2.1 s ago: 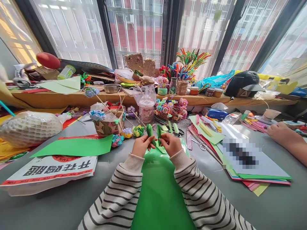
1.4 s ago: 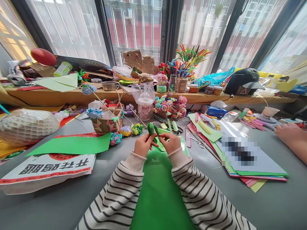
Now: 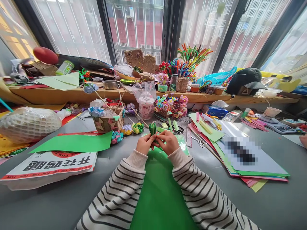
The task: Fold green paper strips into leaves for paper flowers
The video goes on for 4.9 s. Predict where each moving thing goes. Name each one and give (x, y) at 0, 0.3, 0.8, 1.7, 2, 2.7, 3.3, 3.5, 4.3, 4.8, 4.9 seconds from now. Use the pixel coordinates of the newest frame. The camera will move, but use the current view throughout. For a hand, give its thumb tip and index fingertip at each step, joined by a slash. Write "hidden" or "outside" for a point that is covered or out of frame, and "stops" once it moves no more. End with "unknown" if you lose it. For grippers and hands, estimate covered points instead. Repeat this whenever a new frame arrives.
bundle of folded green paper strips: (153, 132) (152, 132) (160, 141) (162, 135) (162, 136) (162, 139) (162, 140) (162, 140) (160, 133) stops
left hand: (158, 135)/(159, 134) (157, 133)/(158, 134) (162, 140)/(163, 148) (165, 140)/(163, 143) (162, 142)/(163, 146) (159, 139)/(162, 148) (160, 138)/(160, 150) (160, 138)/(160, 150) unknown
right hand: (157, 139)/(154, 138) (156, 140)/(154, 136) (162, 135)/(159, 138) (162, 133)/(161, 130) (162, 138)/(160, 125) (165, 135)/(161, 132) (166, 135)/(163, 134) (164, 133)/(164, 136) (163, 133)/(161, 123) (159, 136)/(163, 138) (159, 135)/(164, 139)

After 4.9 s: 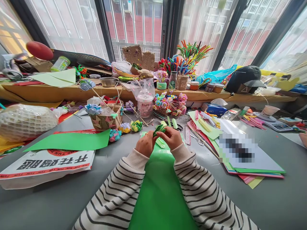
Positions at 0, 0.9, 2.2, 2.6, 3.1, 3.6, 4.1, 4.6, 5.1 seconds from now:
bundle of folded green paper strips: (159, 130) (159, 130) (155, 149) (153, 150) (152, 151) (152, 150) (150, 150) stops
left hand: (157, 136)/(155, 136) (158, 136)/(158, 135) (153, 149)/(149, 149) (152, 151)/(151, 148) (143, 155)/(151, 150) (143, 155)/(151, 149) (144, 153)/(148, 146) (143, 152)/(150, 148) (146, 150)/(149, 146)
right hand: (157, 133)/(162, 137) (158, 131)/(160, 133) (155, 152)/(153, 146) (156, 153)/(153, 148) (156, 153)/(153, 148) (155, 153)/(152, 146) (155, 153)/(153, 147) (156, 150)/(150, 147) (156, 149)/(151, 148)

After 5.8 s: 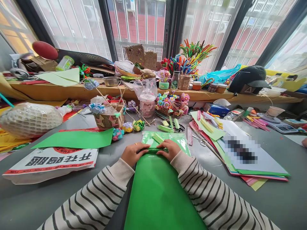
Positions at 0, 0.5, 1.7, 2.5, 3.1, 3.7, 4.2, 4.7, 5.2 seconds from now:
bundle of folded green paper strips: (153, 149) (152, 151) (152, 150) (157, 145) (160, 141) (160, 144) (159, 146) (159, 145) (156, 140)
left hand: (148, 150)/(150, 146) (147, 152)/(149, 148) (148, 153)/(151, 149) (157, 147)/(156, 148) (157, 146)/(161, 149) (157, 148)/(158, 158) (157, 150)/(157, 159) (156, 150)/(156, 159) (153, 145)/(151, 154)
right hand: (157, 153)/(157, 149) (157, 153)/(157, 150) (157, 150)/(157, 150) (162, 145)/(159, 145) (164, 147)/(162, 135) (162, 144)/(160, 134) (161, 144)/(159, 139) (167, 136)/(161, 138) (160, 141)/(158, 137)

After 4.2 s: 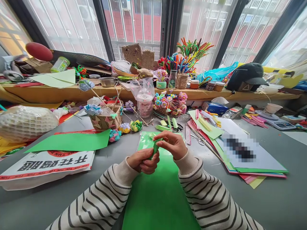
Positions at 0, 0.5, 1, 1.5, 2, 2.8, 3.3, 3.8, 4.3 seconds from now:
bundle of folded green paper strips: (156, 146) (156, 146) (153, 141) (145, 133) (139, 130) (160, 135) (160, 137) (157, 135) (158, 138)
light green folded paper strip: (154, 138) (154, 138) (154, 138) (154, 138) (160, 132) (165, 129) stops
left hand: (154, 151)/(154, 160) (153, 151)/(153, 160) (150, 145)/(148, 155) (145, 137)/(143, 145) (139, 134)/(140, 138) (158, 144)/(161, 138) (159, 145)/(160, 148) (157, 143)/(157, 144) (159, 146)/(158, 153)
right hand: (158, 144)/(156, 139) (164, 136)/(157, 139) (157, 141)/(155, 137) (165, 132)/(165, 132) (163, 137)/(166, 133) (153, 138)/(154, 138) (154, 138)/(157, 142) (154, 137)/(161, 144) (155, 142)/(156, 140)

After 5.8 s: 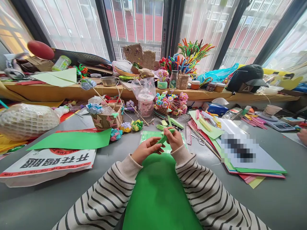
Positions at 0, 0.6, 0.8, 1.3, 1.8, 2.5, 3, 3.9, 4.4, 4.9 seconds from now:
bundle of folded green paper strips: (163, 139) (161, 139) (161, 140) (161, 140) (160, 139) (161, 137) (163, 141) (159, 138) (158, 138) (158, 134)
left hand: (162, 145)/(164, 141) (165, 143)/(165, 142) (165, 143)/(165, 145) (164, 142)/(166, 145) (163, 141)/(165, 142) (162, 142)/(165, 142) (165, 146)/(168, 147) (161, 143)/(163, 141) (159, 144)/(161, 139) (153, 137)/(155, 132)
right hand: (165, 129)/(165, 134) (164, 129)/(165, 135) (163, 130)/(164, 136) (159, 133)/(166, 138) (161, 133)/(165, 136) (163, 134)/(166, 130) (166, 133)/(166, 132) (166, 136)/(167, 133) (165, 136)/(168, 136) (163, 139)/(165, 126)

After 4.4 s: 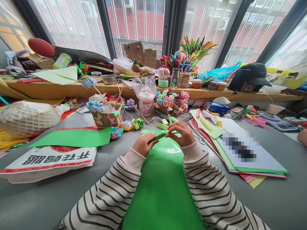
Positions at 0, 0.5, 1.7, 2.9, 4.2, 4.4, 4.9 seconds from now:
left hand: (159, 142)/(161, 137) (153, 136)/(155, 131) (163, 141)/(158, 147) (162, 139)/(160, 144) (166, 141)/(162, 144) stops
right hand: (166, 135)/(168, 135) (164, 137)/(166, 124) (162, 140)/(160, 130) (163, 130)/(161, 130) (159, 135)/(160, 131) (158, 136)/(157, 125) (158, 136)/(157, 128)

